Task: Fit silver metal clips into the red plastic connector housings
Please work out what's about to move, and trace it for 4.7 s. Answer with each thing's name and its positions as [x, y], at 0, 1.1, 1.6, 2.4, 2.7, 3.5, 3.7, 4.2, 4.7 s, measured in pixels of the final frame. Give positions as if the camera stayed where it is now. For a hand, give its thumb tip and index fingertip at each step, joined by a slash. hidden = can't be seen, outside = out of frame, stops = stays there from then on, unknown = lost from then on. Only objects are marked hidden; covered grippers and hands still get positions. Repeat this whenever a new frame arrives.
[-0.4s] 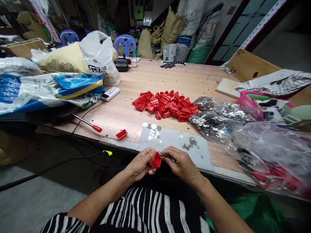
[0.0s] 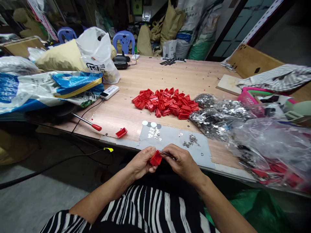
red plastic connector housing: [156, 159] [157, 161] [158, 163] [157, 163] [158, 152] [157, 158] [154, 153] [147, 144] [151, 147]
small yellow-handled screwdriver: [167, 154] [168, 155] [169, 155] [167, 153] [172, 148] [168, 152] [167, 151] [163, 136] [165, 141]
left hand: [156, 147]/[156, 154] [158, 148]/[159, 156] [159, 150]/[158, 157] [160, 149]/[159, 156] [162, 161]/[160, 145] [157, 163]/[158, 154] [154, 157]/[154, 148] [148, 147]/[148, 139] [154, 150]/[155, 141]
right hand: [164, 153]/[161, 155] [164, 156]/[164, 160] [164, 156]/[163, 161] [160, 156]/[165, 156] [164, 148]/[167, 150] [164, 158]/[163, 153] [160, 153]/[159, 152] [162, 139]/[162, 139] [158, 142]/[159, 141]

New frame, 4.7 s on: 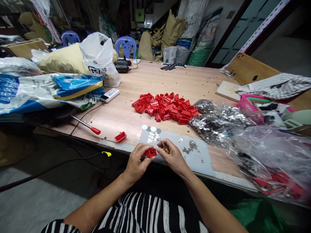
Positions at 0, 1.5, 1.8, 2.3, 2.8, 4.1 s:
small yellow-handled screwdriver: [164, 147] [162, 156] [161, 158] [161, 153] [156, 156] hidden
left hand: [154, 156]/[155, 147] [151, 153]/[152, 143] [152, 154]/[153, 144] [152, 157]/[150, 147] [151, 156]/[154, 148] [150, 148]/[151, 150]
right hand: [157, 148]/[159, 146] [157, 157]/[153, 158] [156, 159]/[152, 160] [162, 155]/[156, 150] [158, 157]/[154, 156] [160, 158]/[153, 151]

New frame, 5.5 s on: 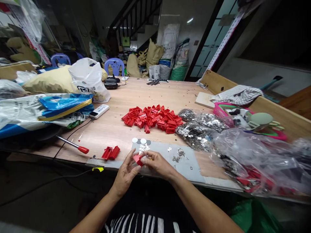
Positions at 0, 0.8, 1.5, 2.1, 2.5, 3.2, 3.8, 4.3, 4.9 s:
red plastic connector housing: [138, 159] [139, 165] [141, 167] [143, 172] [143, 174] [145, 176] [144, 175] [143, 175] [136, 165]
small yellow-handled screwdriver: hidden [172, 145] [157, 164] [155, 170] [161, 165] [157, 168] [158, 168] [157, 169] [149, 167]
left hand: [140, 166]/[137, 151] [137, 163]/[139, 156] [144, 171]/[143, 160] [147, 176]/[146, 164] [146, 179]/[146, 167] [147, 180]/[148, 168] [147, 180]/[147, 167] [145, 179]/[145, 166] [139, 169]/[141, 160]
right hand: [140, 157]/[138, 158] [171, 148]/[169, 147] [153, 167]/[152, 167] [151, 171]/[147, 172] [154, 168]/[152, 165] [150, 171]/[153, 171] [151, 173]/[154, 173] [149, 174]/[154, 174] [150, 170]/[145, 168]

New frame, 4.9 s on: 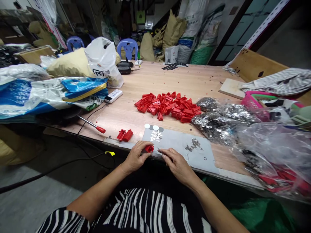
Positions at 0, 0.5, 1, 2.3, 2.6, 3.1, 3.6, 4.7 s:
red plastic connector housing: [149, 149] [150, 149] [149, 149] [149, 149] [149, 149] [149, 151] [153, 155] [147, 153]
left hand: [151, 153]/[154, 145] [150, 153]/[156, 144] [149, 153]/[156, 144] [149, 153]/[156, 143] [150, 153]/[155, 143] [155, 158]/[151, 147] [149, 147]/[152, 151] [153, 156]/[145, 149]
right hand: [163, 155]/[158, 153] [156, 154]/[153, 151] [154, 153]/[152, 153] [157, 153]/[155, 156] [156, 153]/[154, 154] [168, 156]/[165, 155] [157, 159]/[151, 149] [158, 140]/[158, 140]

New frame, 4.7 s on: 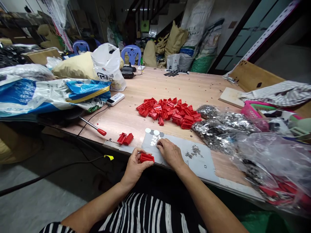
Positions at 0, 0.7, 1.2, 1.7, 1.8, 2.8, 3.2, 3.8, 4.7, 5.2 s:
red plastic connector housing: [147, 158] [151, 157] [156, 158] [152, 155] [152, 155] [153, 157] [154, 158] [154, 158] [149, 151] [149, 151]
small yellow-handled screwdriver: hidden [164, 153] [167, 156] [164, 158] [162, 160] [165, 161] [164, 162] [164, 163] [156, 157] [157, 157]
left hand: [153, 162]/[145, 153] [156, 162]/[154, 151] [160, 166]/[159, 151] [157, 161]/[156, 147] [156, 160]/[155, 146] [156, 162]/[155, 148] [157, 163]/[156, 149] [157, 165]/[157, 149] [152, 157]/[153, 150] [151, 156]/[153, 149]
right hand: [159, 145]/[158, 145] [159, 157]/[160, 155] [160, 157]/[164, 158] [163, 161]/[159, 157] [161, 162]/[156, 158] [161, 164]/[160, 161] [161, 164]/[160, 162] [160, 166]/[159, 163] [159, 158]/[154, 156] [156, 158]/[152, 157]

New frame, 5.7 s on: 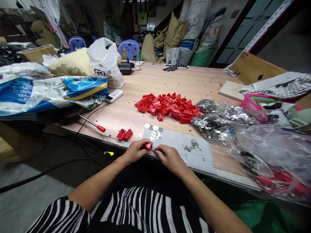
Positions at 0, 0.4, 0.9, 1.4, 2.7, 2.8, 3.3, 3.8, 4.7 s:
red plastic connector housing: [148, 146] [149, 146] [148, 147] [150, 150] hidden hidden [116, 132] stops
red plastic connector housing: hidden hidden hidden hidden hidden hidden [160, 133] [148, 154] [156, 153]
small yellow-handled screwdriver: [156, 151] [157, 151] [155, 152] hidden hidden hidden hidden [209, 156] [206, 152]
left hand: [151, 152]/[153, 144] [151, 152]/[153, 143] [151, 152]/[152, 144] [151, 145]/[148, 147] [134, 138]/[137, 138] [132, 136]/[135, 136] [152, 142]/[149, 132] [153, 148]/[152, 148] [161, 160]/[158, 149]
right hand: [158, 151]/[154, 152] [157, 151]/[153, 153] [157, 151]/[153, 151] [160, 154]/[155, 144] [160, 123]/[159, 117] [160, 123]/[159, 118] [164, 139]/[162, 135] [200, 152]/[199, 150] [199, 148]/[200, 148]

